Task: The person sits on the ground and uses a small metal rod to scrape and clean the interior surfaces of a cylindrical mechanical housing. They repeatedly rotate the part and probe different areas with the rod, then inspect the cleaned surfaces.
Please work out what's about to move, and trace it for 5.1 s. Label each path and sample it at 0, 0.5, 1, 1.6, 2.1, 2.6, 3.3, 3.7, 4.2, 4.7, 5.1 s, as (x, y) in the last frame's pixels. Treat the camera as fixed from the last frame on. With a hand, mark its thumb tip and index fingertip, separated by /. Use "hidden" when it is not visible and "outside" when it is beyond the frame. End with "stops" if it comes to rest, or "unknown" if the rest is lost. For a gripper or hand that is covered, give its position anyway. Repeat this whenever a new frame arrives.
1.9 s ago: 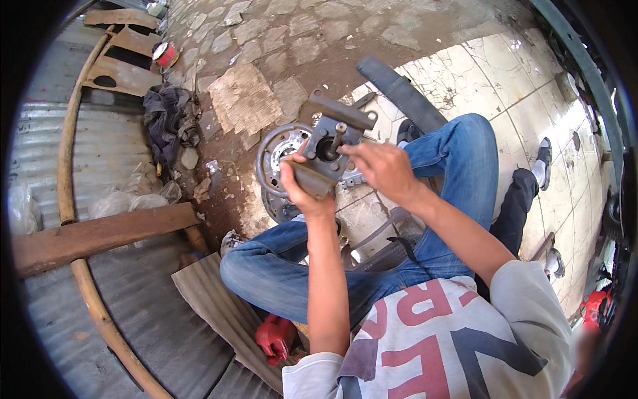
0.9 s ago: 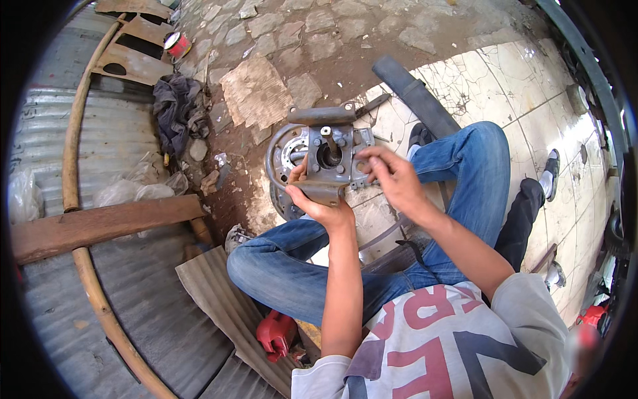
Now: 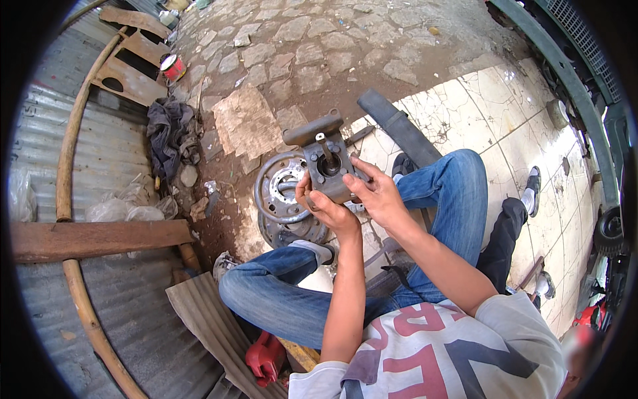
metal housing with central shaft and rusty brackets: (327, 164) (322, 161) (328, 158) (326, 169) (333, 178) (333, 168) (334, 165) (335, 156) (322, 159) (312, 161) (315, 165)
small rod-like abrasive scraper: (361, 174) (356, 170) (362, 166) (358, 155) (350, 130) (369, 175) (345, 179) (346, 169) (341, 177) (335, 167) (334, 169)
left hand: (308, 194)/(307, 176) (302, 192)/(299, 172) (313, 185)/(302, 169) (273, 150)/(268, 136) (291, 164)/(310, 160) (288, 171)/(309, 164) (290, 177)/(305, 166) (300, 166)/(306, 160) (292, 172)/(299, 163) (291, 176)/(291, 165) (296, 179)/(296, 168)
right hand: (343, 180)/(351, 164) (338, 175)/(348, 157) (348, 172)/(352, 155) (352, 163)/(342, 154) (342, 139)/(341, 126) (366, 185)/(365, 168) (354, 195)/(347, 177) (354, 184)/(348, 170) (350, 188)/(347, 176) (348, 178)/(339, 164) (345, 183)/(333, 167)

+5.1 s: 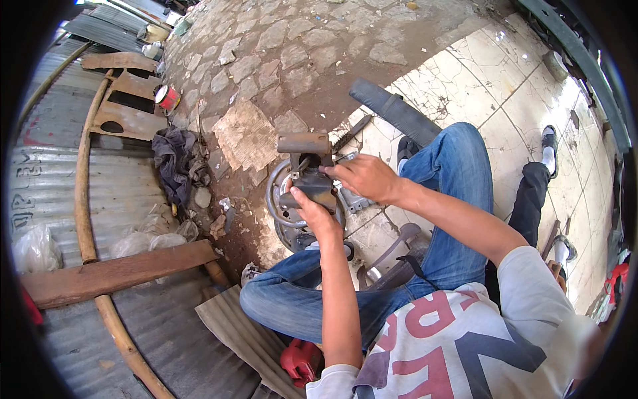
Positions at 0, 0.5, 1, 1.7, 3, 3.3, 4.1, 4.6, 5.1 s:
metal housing with central shaft and rusty brackets: (308, 170) (305, 174) (311, 166) (308, 161) (290, 174) (301, 175) (310, 171) (311, 153) (315, 145)
small rod-like abrasive scraper: (326, 171) (323, 165) (323, 157) (325, 152) (271, 137) (291, 136) (312, 132) (325, 111) (336, 96)
left hand: (292, 188)/(291, 176) (295, 186)/(289, 175) (299, 176)/(307, 166) (292, 171)/(302, 166) (270, 179)/(269, 183) (281, 171)/(259, 204) (290, 160)/(258, 181) (293, 158)/(253, 162) (298, 145)/(268, 158)
right hand: (341, 181)/(324, 169) (336, 172)/(329, 161) (335, 170)/(325, 159) (338, 162)/(325, 148) (263, 148)/(269, 131) (282, 145)/(288, 133) (307, 133)/(306, 126) (302, 120)/(318, 108) (321, 99)/(325, 90)

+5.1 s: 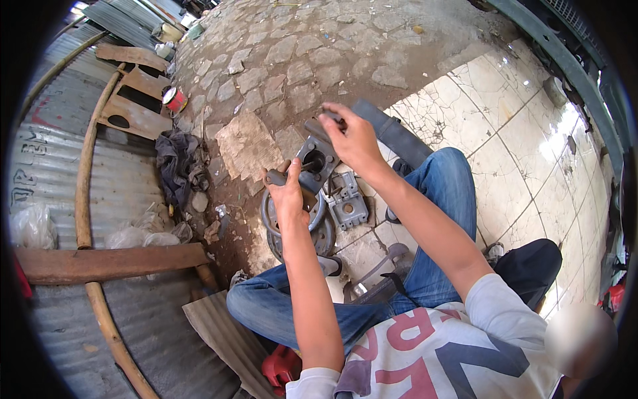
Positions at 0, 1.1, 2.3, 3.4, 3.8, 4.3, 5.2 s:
metal housing with central shaft and rusty brackets: (312, 161) (314, 172) (317, 173) (312, 170) (313, 170) (317, 169) (323, 170)
small rod-like abrasive scraper: (334, 117) (342, 171) (339, 170) (335, 166) (335, 166) (332, 159) (332, 157)
left hand: (296, 159)/(267, 168) (300, 177)/(277, 179) (296, 176)/(279, 177) (292, 167)/(280, 171) (294, 171)/(282, 174) (298, 169)/(287, 173) (305, 169)/(293, 173)
right hand: (320, 119)/(325, 110) (348, 178)/(347, 168) (348, 184)/(343, 170) (349, 180)/(337, 163) (346, 184)/(335, 166) (341, 179)/(333, 161) (342, 175)/(332, 156)

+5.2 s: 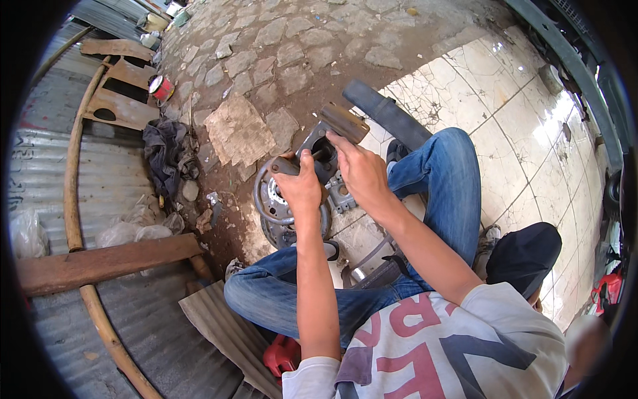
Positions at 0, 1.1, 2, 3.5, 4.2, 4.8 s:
metal housing with central shaft and rusty brackets: (320, 151) (307, 148) (314, 152) (311, 169) (293, 187) (287, 204)
small rod-like abrasive scraper: (330, 137) (333, 145) (328, 142) hidden (304, 128) (314, 193)
left hand: (302, 150)/(288, 155) (287, 148)/(275, 153) (293, 152)/(282, 157) (291, 195)/(293, 180) (274, 167)/(264, 163) (255, 204)/(265, 199)
right hand: (341, 155)/(331, 136) (345, 165)/(334, 144) (341, 159)/(329, 141) (321, 148)/(324, 142) (304, 138)/(300, 125) (324, 200)/(317, 186)

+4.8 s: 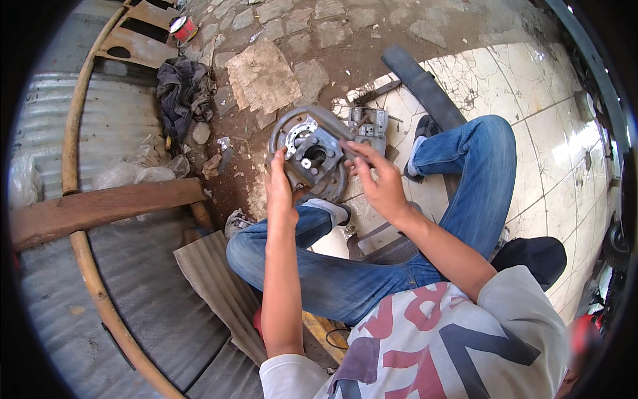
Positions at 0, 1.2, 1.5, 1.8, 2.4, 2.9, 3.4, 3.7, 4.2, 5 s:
metal housing with central shaft and rusty brackets: (314, 157) (319, 163) (331, 151) (343, 130) (329, 111) (338, 100) (336, 105) (342, 114) (334, 125) (338, 125)
small rod-like abrasive scraper: (349, 150) (370, 104) (364, 97) (367, 69) (352, 54) (367, 40) (362, 119) (356, 135) (350, 140) (348, 137)
left hand: (277, 152)/(288, 149) (278, 151)/(286, 153) (297, 135)/(304, 141) (322, 109)/(326, 118) (298, 89)/(298, 87) (311, 89)/(308, 77) (314, 102)/(316, 101) (316, 115)/(319, 109) (308, 127)/(312, 119) (317, 128)/(314, 122)
right hand: (358, 160)/(353, 143) (378, 102)/(364, 98) (374, 99)/(360, 93) (378, 67)/(364, 62) (359, 52)/(350, 46) (376, 43)/(368, 35) (365, 131)/(369, 119) (364, 142)/(364, 128) (361, 149)/(355, 134) (353, 140)/(355, 130)

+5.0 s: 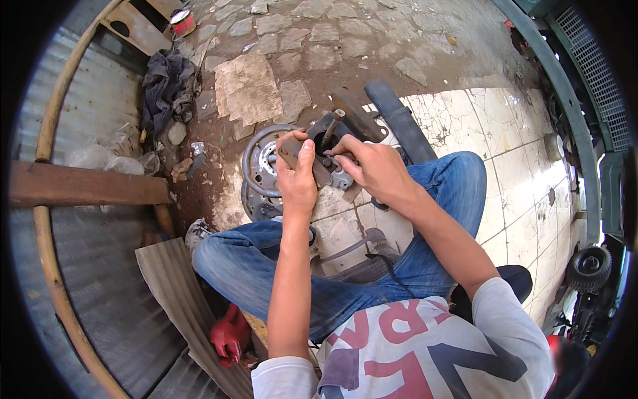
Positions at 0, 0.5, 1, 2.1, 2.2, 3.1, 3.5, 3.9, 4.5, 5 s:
metal housing with central shaft and rusty brackets: (327, 142) (331, 138) (340, 135) (333, 133) stops
small rod-like abrasive scraper: (334, 155) (332, 146) (344, 131) (389, 159) (399, 169) (343, 151) (342, 151) stops
left hand: (308, 142)/(304, 135) (317, 140)/(311, 134) (329, 139)/(319, 133) (315, 133)/(310, 129) (314, 132)/(310, 129) (308, 129)/(309, 129) stops
right hand: (338, 158)/(342, 149) (346, 144)/(349, 138) (349, 138)/(354, 133) (397, 155)/(379, 147) (404, 164)/(382, 154) (349, 161)/(347, 146) (353, 161)/(349, 148) (347, 159)/(344, 148) (345, 166)/(348, 157) (348, 166)/(345, 149)

